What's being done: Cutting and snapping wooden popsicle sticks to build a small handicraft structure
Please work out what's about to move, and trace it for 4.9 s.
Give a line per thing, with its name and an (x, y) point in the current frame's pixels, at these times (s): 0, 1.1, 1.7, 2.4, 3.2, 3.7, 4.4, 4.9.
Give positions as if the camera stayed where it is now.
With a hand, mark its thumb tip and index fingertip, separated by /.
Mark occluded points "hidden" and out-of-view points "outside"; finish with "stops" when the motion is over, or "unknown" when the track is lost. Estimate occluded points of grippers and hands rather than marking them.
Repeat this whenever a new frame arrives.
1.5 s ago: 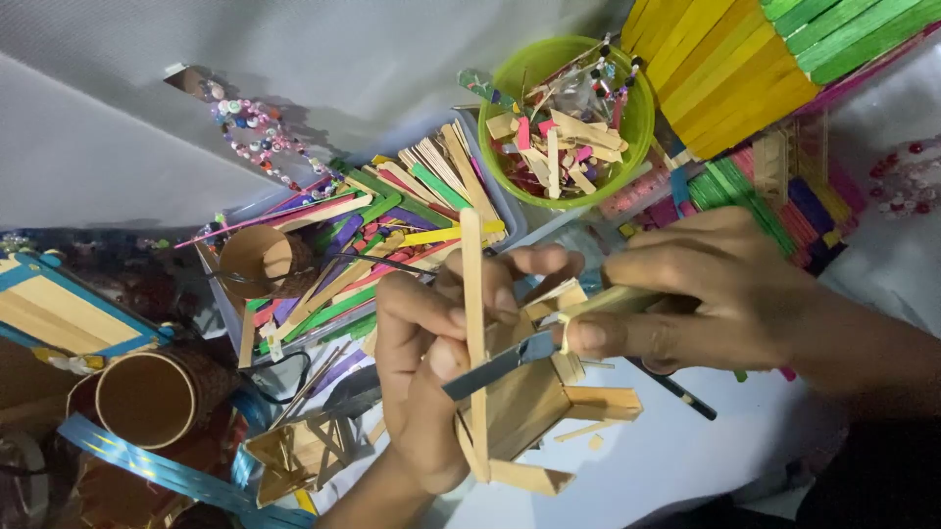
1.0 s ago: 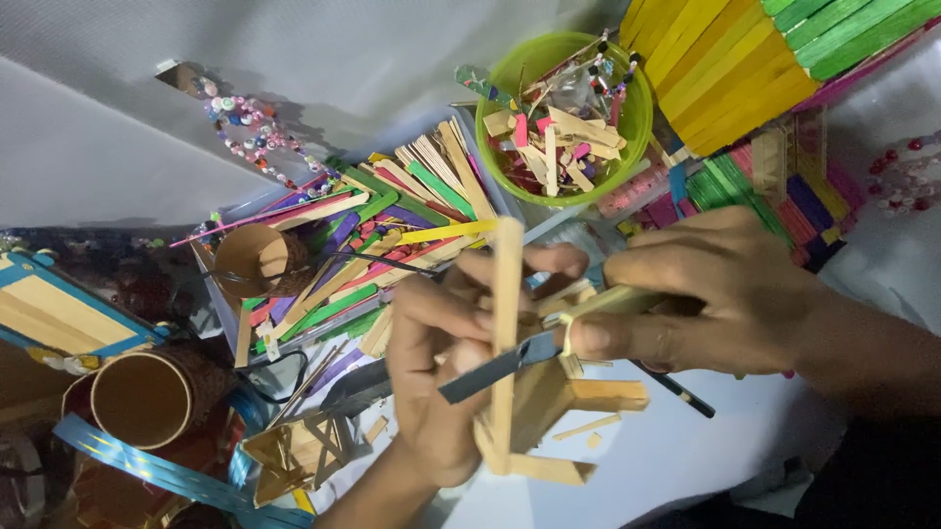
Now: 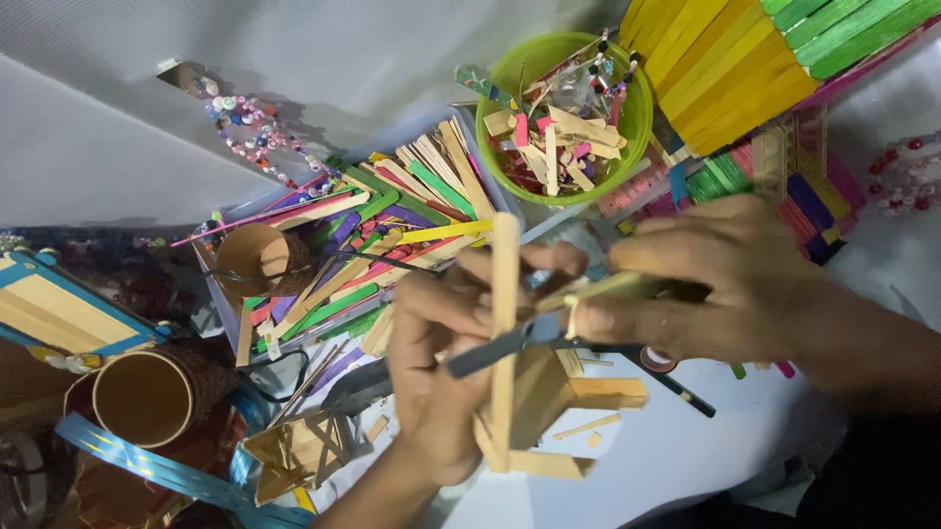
small popsicle-stick structure: (537, 389) (526, 381) (516, 384) (527, 372) (541, 345) (540, 345) (559, 339) (543, 310)
pale yellow utility knife: (585, 304) (577, 317) (577, 320) (581, 308) (666, 238) (710, 186) (688, 204) (725, 190)
left hand: (479, 352)/(488, 329) (453, 338)/(470, 326) (447, 343)/(460, 333) (463, 338)/(471, 325) (540, 321)/(529, 300) (546, 314)/(541, 293) (585, 325)/(590, 288) (563, 306)/(524, 258)
right hand: (598, 335)/(615, 305) (587, 336)/(568, 298) (607, 325)/(563, 320) (595, 309)/(565, 307) (605, 307)/(604, 255) (644, 239)/(666, 276) (618, 279)/(608, 267) (662, 267)/(642, 254)

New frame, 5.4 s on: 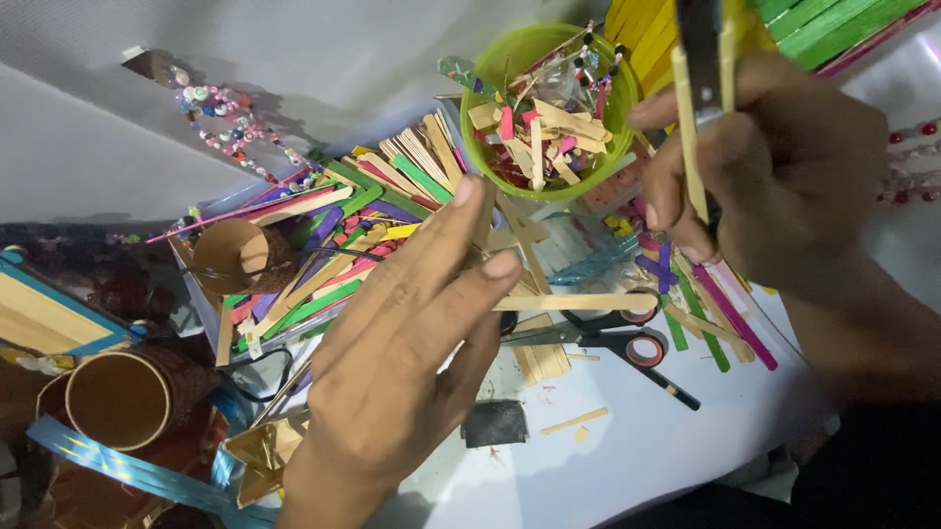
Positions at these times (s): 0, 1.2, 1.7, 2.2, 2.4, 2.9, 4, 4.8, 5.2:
small popsicle-stick structure: (526, 301) (503, 327) (528, 368) (525, 376) (529, 372) (537, 361) stops
pale yellow utility knife: (706, 88) (684, 203) (621, 295) (584, 338) (588, 336) (657, 291) (599, 358) stops
left hand: (486, 289)/(504, 258) (443, 308)/(436, 271) (533, 434)/(475, 299) (548, 452)/(483, 354) (531, 409)/(508, 343) (528, 401)/(516, 344) (545, 392)/(534, 375) (538, 400)/(538, 369) (538, 393)/(540, 369)
right hand: (706, 132)/(644, 123) (614, 232)/(614, 217) (604, 335)/(594, 329) (575, 353)/(594, 351) (582, 355)/(586, 330) (680, 311)/(668, 273) (639, 353)/(594, 344) (626, 348)/(589, 338) (635, 352)/(589, 342)

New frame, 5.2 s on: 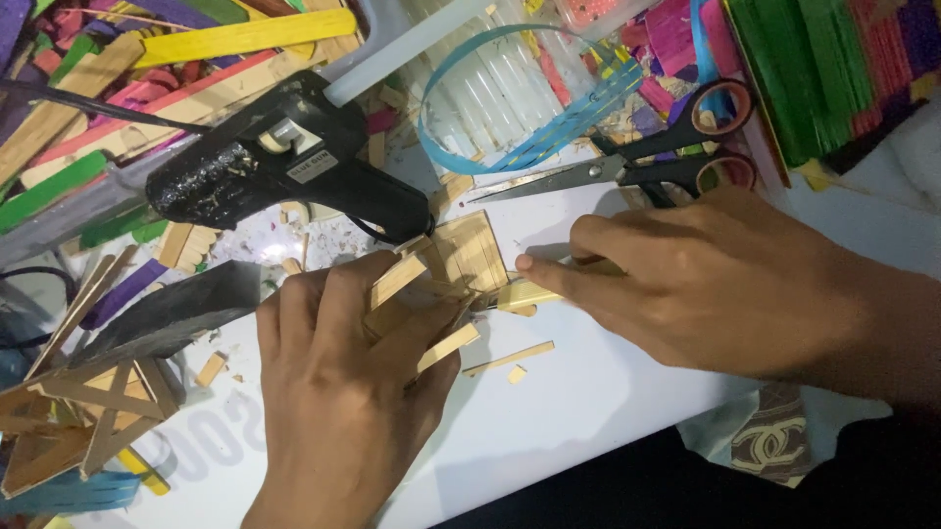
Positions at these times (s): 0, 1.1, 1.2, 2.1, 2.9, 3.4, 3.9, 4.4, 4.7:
pale yellow utility knife: (534, 287) (551, 314) (550, 314) (551, 289) (577, 265) (573, 258) (577, 278) (552, 281) (551, 278)
left hand: (448, 336)/(449, 305) (445, 336)/(429, 329) (453, 330)/(445, 301) (451, 329)/(441, 276) (468, 289)/(448, 270) (453, 318)/(418, 341) (448, 324)/(445, 313) (443, 331)/(460, 267) (441, 330)/(460, 279)
right hand: (596, 280)/(530, 262) (605, 286)/(551, 296) (602, 287)/(548, 296) (611, 288)/(556, 263) (630, 261)/(581, 232) (633, 260)/(579, 227) (665, 269)/(588, 243) (651, 274)/(573, 260) (659, 255)/(573, 254)

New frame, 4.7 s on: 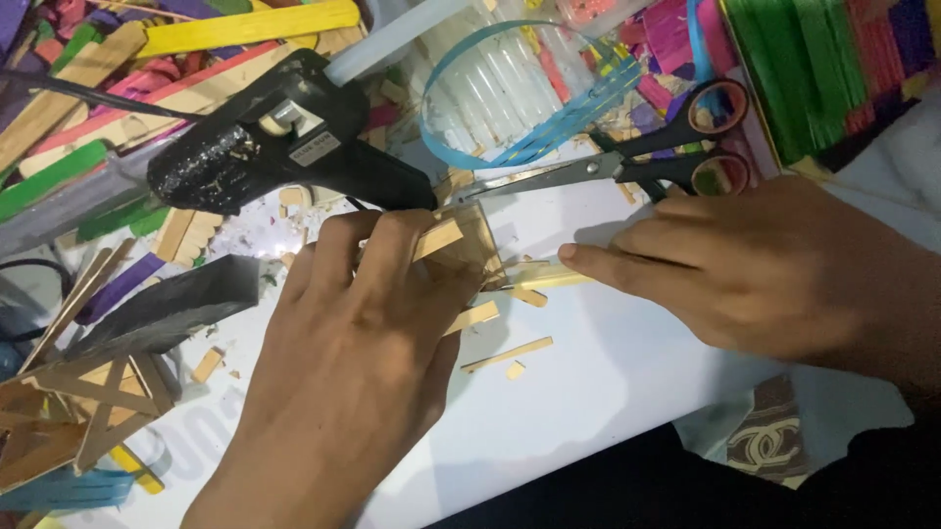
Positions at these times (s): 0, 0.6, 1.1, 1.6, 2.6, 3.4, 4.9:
pale yellow utility knife: (553, 272) (559, 271) (563, 283) (559, 279) (561, 274) (575, 270) (582, 283)
left hand: (444, 323)/(464, 271) (430, 326)/(467, 273) (425, 331)/(471, 271) (431, 321)/(465, 280) (439, 317)/(465, 274) stops
right hand: (658, 249)/(575, 248) (667, 252)/(582, 248) (650, 282)/(584, 263) (648, 262)/(580, 256) (679, 254)/(581, 253) (706, 253)/(597, 248) (698, 266)/(607, 261)

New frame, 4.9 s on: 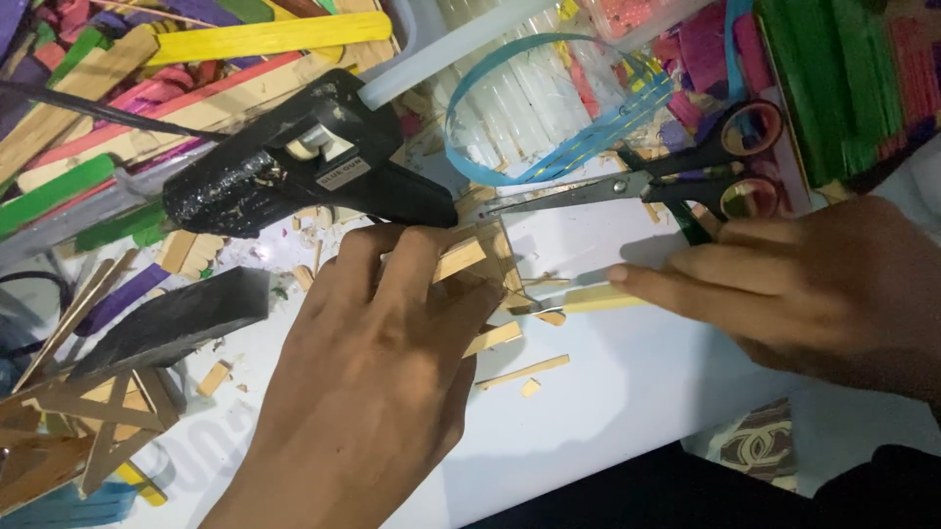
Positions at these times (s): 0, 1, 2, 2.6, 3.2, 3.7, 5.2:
pale yellow utility knife: (598, 294) (598, 282) (592, 284) (605, 280) (584, 289) (624, 273) (584, 292)
left hand: (452, 330)/(487, 286) (445, 340)/(474, 297) (448, 342)/(475, 292) (440, 334)/(468, 297) (446, 336)/(472, 299) (450, 339)/(472, 298) (451, 335)/(479, 291)
right hand: (720, 280)/(627, 273) (743, 286)/(624, 261) (738, 287)/(614, 258) (739, 302)/(620, 257) (718, 283)/(603, 270) (757, 287)/(638, 254) (733, 276)/(606, 271)

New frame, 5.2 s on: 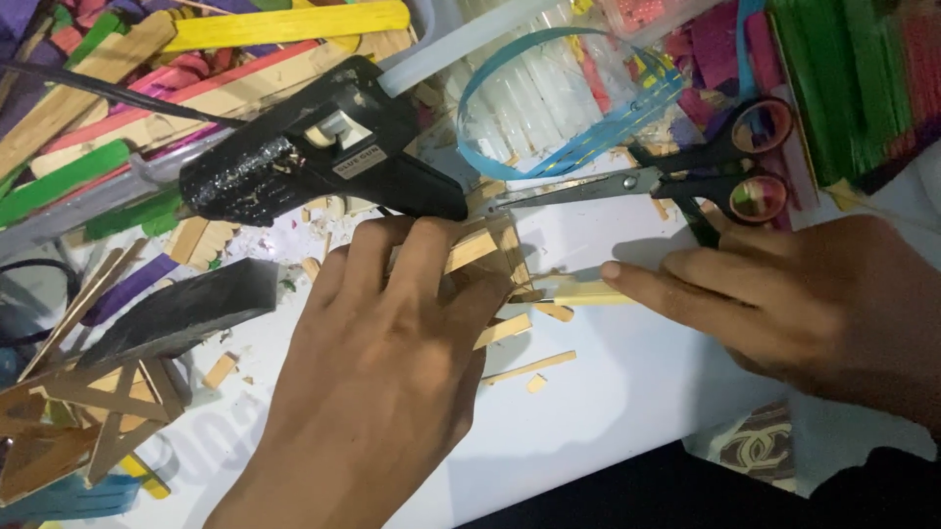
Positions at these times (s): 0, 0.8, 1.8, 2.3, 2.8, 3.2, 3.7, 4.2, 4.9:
small popsicle-stick structure: (485, 270) (487, 293) outside outside outside hidden (485, 344) (479, 320) (489, 309)
pale yellow utility knife: (591, 289) (702, 188) (675, 227) hidden hidden hidden hidden (751, 151) (730, 244)
left hand: (459, 329)/(488, 286) (471, 366)/(511, 285) unknown
right hand: (740, 275)/(613, 269) (755, 253)/(720, 155) (604, 473)/(535, 374) unknown

